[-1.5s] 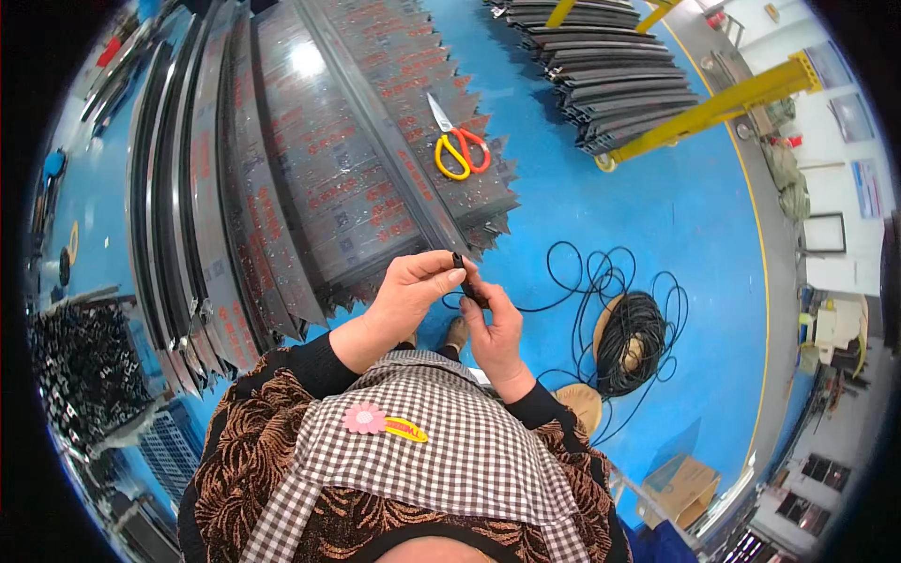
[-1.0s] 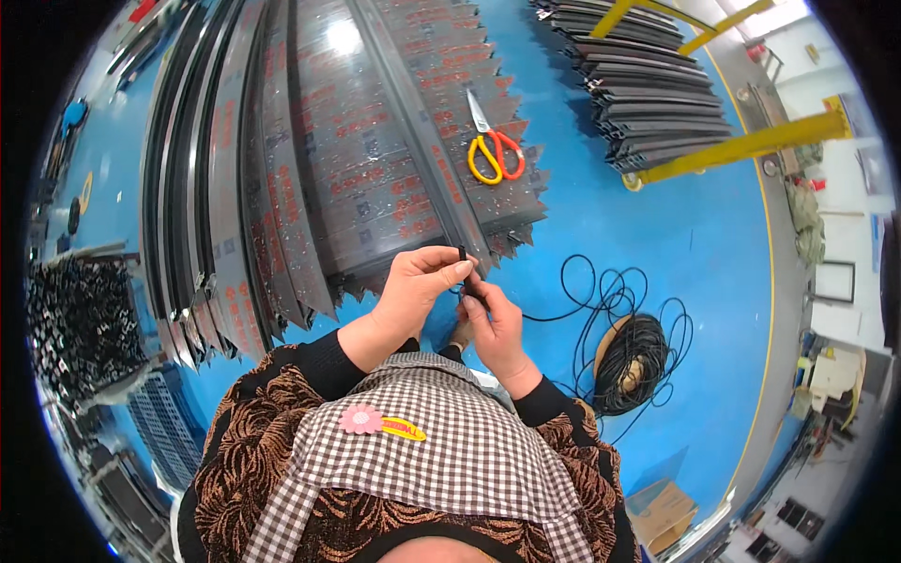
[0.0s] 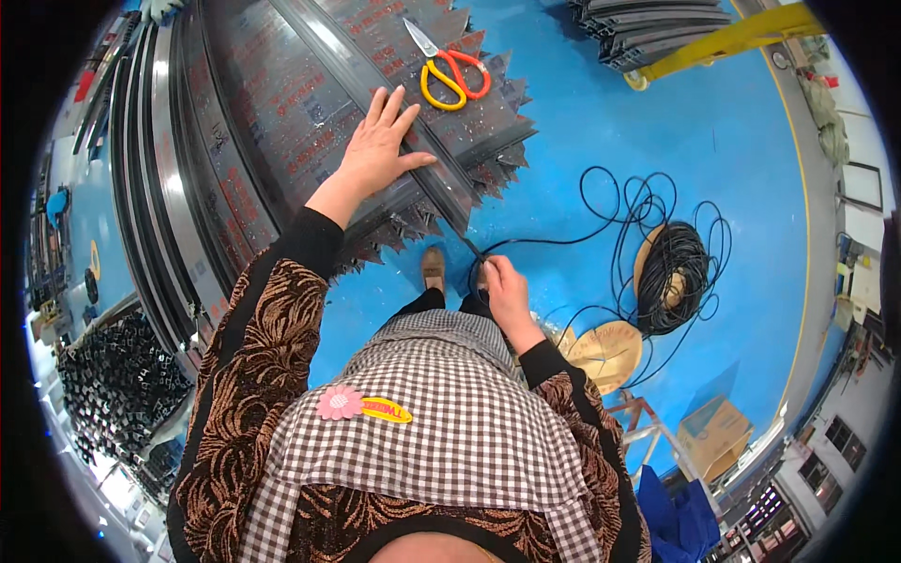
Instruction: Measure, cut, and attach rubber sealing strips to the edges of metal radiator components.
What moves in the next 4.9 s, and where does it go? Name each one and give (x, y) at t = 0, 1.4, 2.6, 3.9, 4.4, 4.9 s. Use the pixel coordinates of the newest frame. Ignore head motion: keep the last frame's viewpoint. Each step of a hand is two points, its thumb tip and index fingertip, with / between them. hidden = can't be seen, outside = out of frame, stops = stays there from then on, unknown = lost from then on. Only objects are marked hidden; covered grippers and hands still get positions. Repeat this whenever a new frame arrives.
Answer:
long black rubber sealing strip: (480, 258) (468, 246) (480, 261) (475, 250) (475, 240) (493, 263)
right hand: (488, 268)/(487, 266) (469, 251)/(470, 250) (478, 263)/(477, 271) (476, 259)/(476, 263) (476, 257)/(477, 258) (484, 262)/(482, 260)

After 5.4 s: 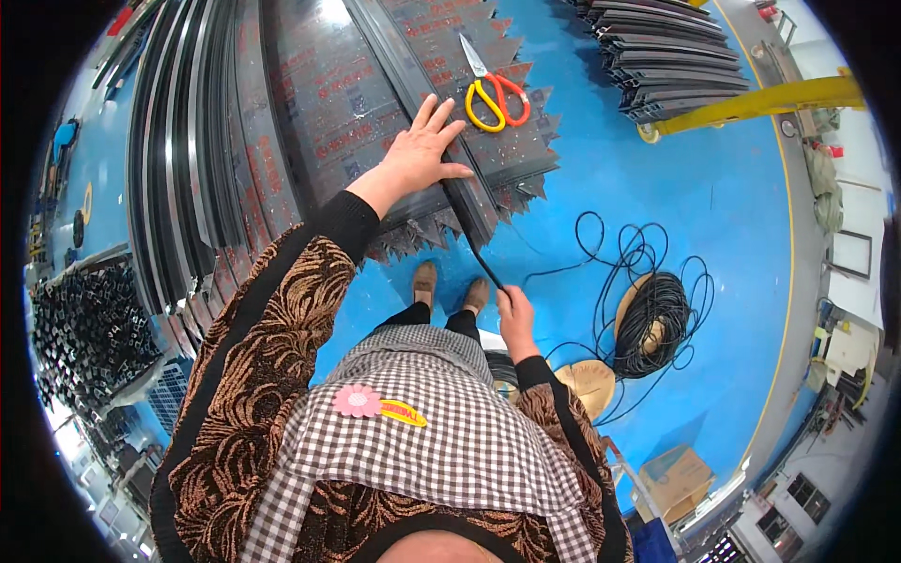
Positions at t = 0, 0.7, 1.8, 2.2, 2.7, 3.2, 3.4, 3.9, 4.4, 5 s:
scissors with red and yellow handles: (490, 89) (490, 89) (490, 89) (490, 89) (490, 89) (490, 89) (490, 89) (490, 89) (483, 85) (554, 281)
long black rubber sealing strip: (503, 289) (490, 279) (487, 258) (491, 262) (499, 274) (496, 259) (505, 267) (499, 261) (490, 273) (490, 273)
long dark grey metal profile: (405, 82) (405, 82) (405, 82) (405, 82) (405, 82) (405, 82) (405, 82) (405, 82) (389, 41) (414, 85)
left hand: (463, 173)/(459, 124) (463, 173)/(462, 123) (469, 176)/(463, 128) (472, 175)/(464, 129) (476, 175)/(467, 128) (481, 175)/(470, 127) (484, 175)/(472, 125) (480, 178)/(470, 127) (459, 183)/(459, 131) (484, 177)/(494, 133)
right hand: (491, 288)/(494, 283) (488, 285)/(487, 285) (489, 272)/(486, 278) (493, 275)/(492, 276) (495, 271)/(492, 274) (496, 260)/(491, 267) (505, 264)/(500, 270) (498, 269)/(495, 262) (490, 107)/(497, 86) (520, 289)/(540, 262)

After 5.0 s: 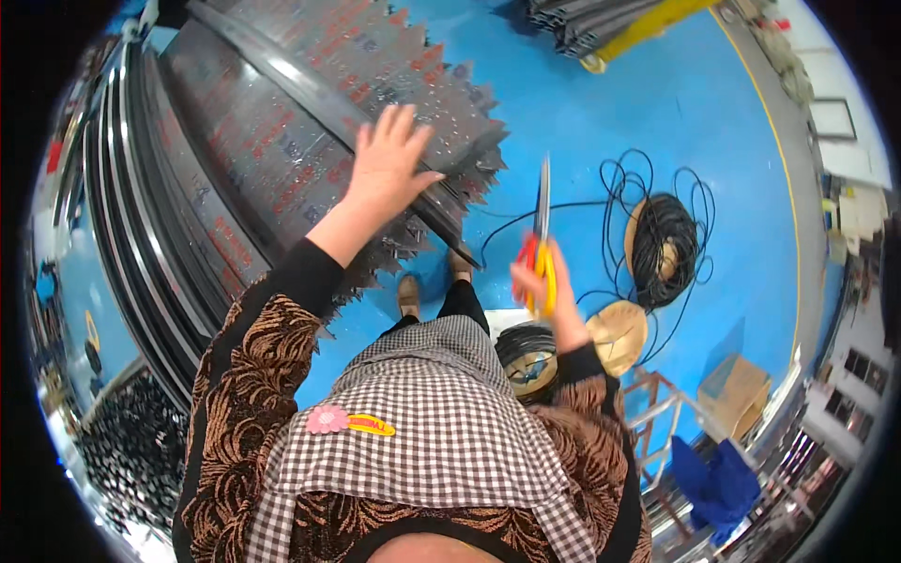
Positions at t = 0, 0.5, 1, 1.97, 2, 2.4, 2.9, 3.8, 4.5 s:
scissors with red and yellow handles: (539, 251) (462, 320) (459, 313) (522, 314) (519, 310) (521, 256) (534, 235) (513, 302) (501, 348)
long black rubber sealing strip: (483, 260) (481, 267) (478, 266) (480, 302) (478, 299) (492, 261) (498, 243) (492, 280) (463, 318)
long dark grey metal profile: (190, 176) (190, 176) (190, 176) (190, 176) (190, 176) (198, 189) (241, 170) (291, 181) (288, 189)
left hand: (433, 174)/(425, 127) (461, 261)/(477, 255) (451, 260)/(474, 260) (477, 307)/(492, 307) (467, 293)/(481, 291) (260, 229)/(238, 228) (302, 213)/(293, 212) (361, 266)/(362, 261) (449, 335)/(462, 322)
right hand: (509, 269)/(520, 235) (446, 332)/(456, 309) (443, 324)/(450, 301) (498, 329)/(508, 294) (491, 327)/(498, 291) (511, 294)/(498, 256) (526, 271)/(507, 241) (503, 314)/(500, 280) (475, 357)/(478, 319)

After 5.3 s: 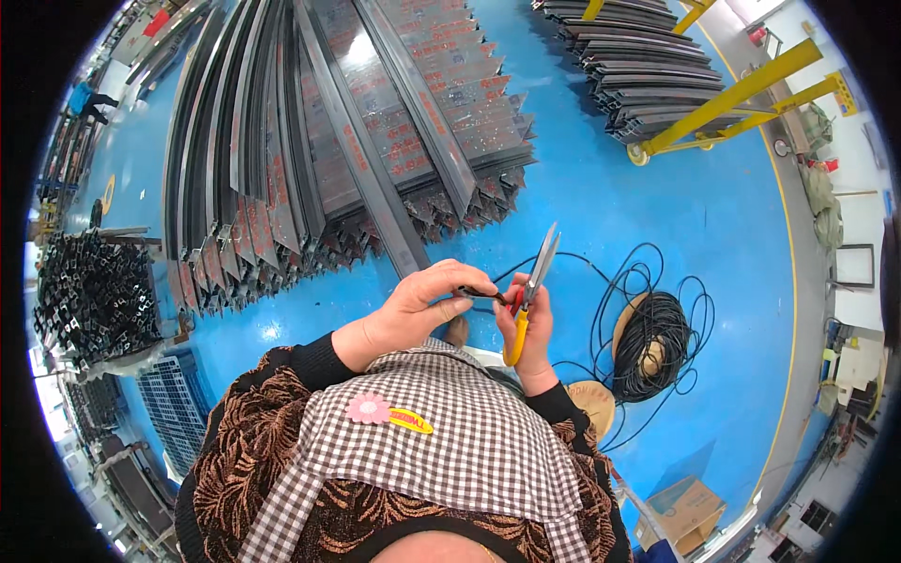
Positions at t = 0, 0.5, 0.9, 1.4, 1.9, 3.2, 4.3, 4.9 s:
scissors with red and yellow handles: (524, 303) (517, 321) (572, 348) (579, 362) (581, 370) (480, 114) stops
long black rubber sealing strip: (483, 294) (480, 292) (495, 323) (499, 339) (503, 348) (382, 248) (428, 239) (526, 384)
long dark grey metal profile: (353, 141) (353, 141) (353, 141) (353, 141) (353, 141) (353, 141) (341, 118) (373, 133)
left hand: (469, 303)/(487, 289) (476, 310)/(480, 296) (485, 333)/(490, 323) (485, 345)/(492, 338) (486, 354)/(496, 347) (383, 253)/(387, 246) (357, 115)/(340, 118) (371, 133)/(369, 132)
right hand: (497, 309)/(513, 278) (497, 339)/(498, 306) (570, 365)/(564, 337) (583, 375)/(577, 352) (587, 380)/(586, 363) (480, 125)/(485, 114) (400, 268)/(418, 250) (483, 389)/(498, 382)

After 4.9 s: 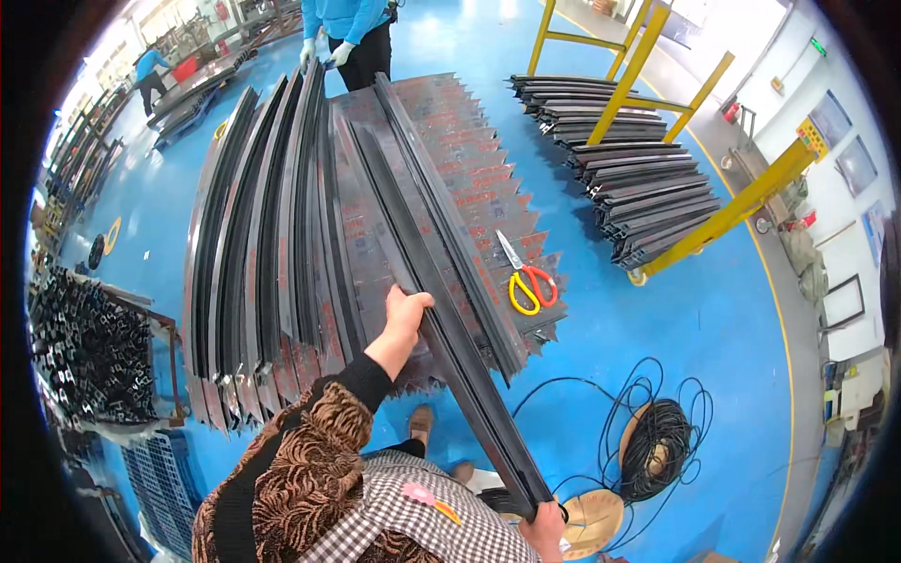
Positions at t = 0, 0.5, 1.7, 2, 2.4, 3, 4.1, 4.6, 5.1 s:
long black rubber sealing strip: (559, 508) (575, 504) (527, 455) (513, 530) (502, 460) (481, 466) stops
long dark grey metal profile: (429, 296) (713, 355) (427, 295) (413, 280) (420, 310) (411, 316) (410, 321) hidden hidden
left hand: (426, 293)/(420, 288) (729, 399)/(722, 307) (434, 304)/(432, 300) (413, 257)/(412, 255) (422, 288)/(401, 273) (414, 281)/(386, 272) (413, 281)/(385, 272) unknown
right hand: (520, 516)/(534, 509) (568, 516)/(577, 509) (516, 532)/(520, 526) (506, 543)/(509, 537) (504, 481)/(506, 476) (481, 479)/(479, 478) (481, 472)/(471, 481) stops

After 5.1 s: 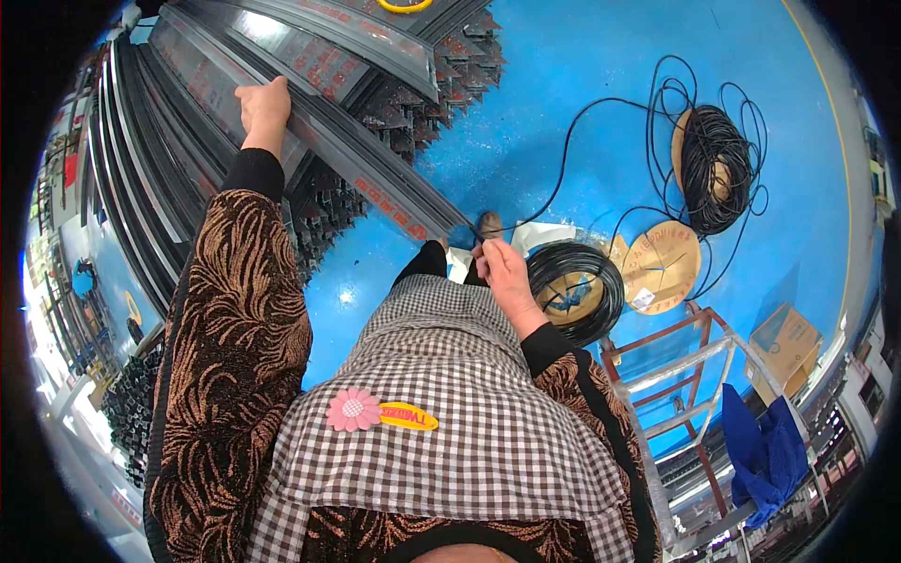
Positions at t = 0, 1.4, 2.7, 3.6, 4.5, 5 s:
long black rubber sealing strip: (479, 239) (485, 236) (493, 234) (507, 251) (490, 236) (497, 239)
right hand: (486, 247)/(476, 257) (489, 246)/(485, 248) (492, 245)/(499, 245) (506, 255)/(511, 255) (501, 258)/(502, 253) (502, 250)/(502, 250)

